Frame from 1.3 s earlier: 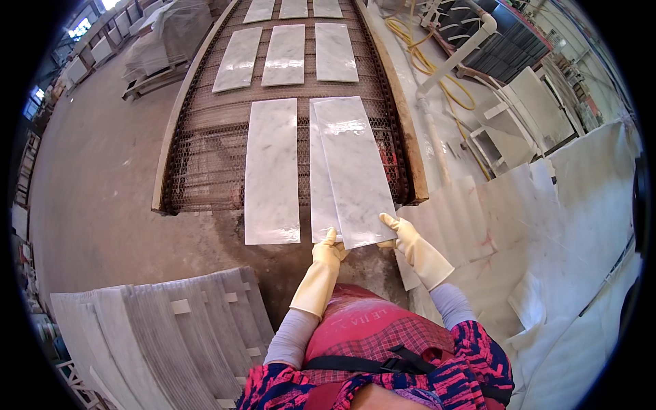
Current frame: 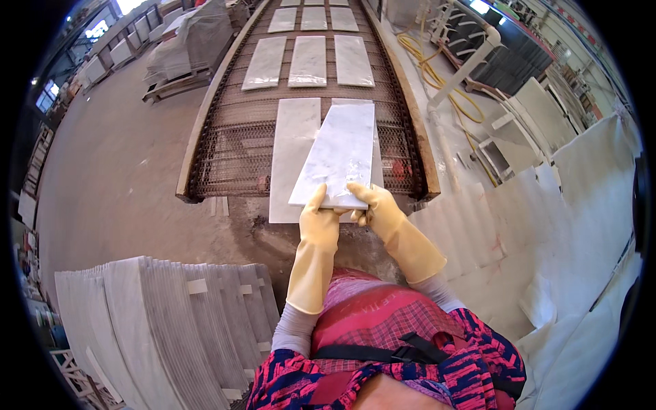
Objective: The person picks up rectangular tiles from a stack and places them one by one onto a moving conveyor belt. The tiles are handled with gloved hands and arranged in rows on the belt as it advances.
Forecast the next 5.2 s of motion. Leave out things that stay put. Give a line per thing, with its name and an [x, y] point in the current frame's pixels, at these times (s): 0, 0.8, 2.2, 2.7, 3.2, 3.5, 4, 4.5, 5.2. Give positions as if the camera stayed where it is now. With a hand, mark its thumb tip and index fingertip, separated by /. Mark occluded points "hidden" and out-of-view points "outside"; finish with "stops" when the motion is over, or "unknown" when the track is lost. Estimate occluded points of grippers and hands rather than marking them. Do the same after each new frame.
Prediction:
white marble tile: [338, 154] [241, 152] stops
left hand: [329, 191]/[330, 183] [242, 194]/[241, 189] [230, 216]/[236, 216] [262, 291]/[278, 301] [151, 339]/[130, 334] [152, 337]/[133, 331] stops
right hand: [353, 184]/[345, 191] [250, 182]/[249, 195] [411, 255]/[403, 258] [408, 282]/[404, 283] [414, 310]/[411, 310] [412, 312]/[409, 312] [404, 319]/[401, 317] [419, 335]/[414, 335] [424, 328]/[420, 329]

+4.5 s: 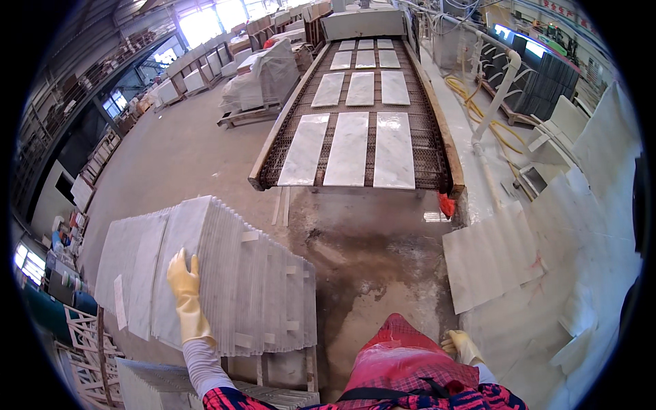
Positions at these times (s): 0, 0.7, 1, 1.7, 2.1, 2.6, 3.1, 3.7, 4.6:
right hand: [450, 331]/[447, 333] [456, 323]/[453, 327] [450, 317]/[446, 320] [446, 309]/[443, 312] [444, 309]/[442, 313] [444, 313]/[441, 319] stops

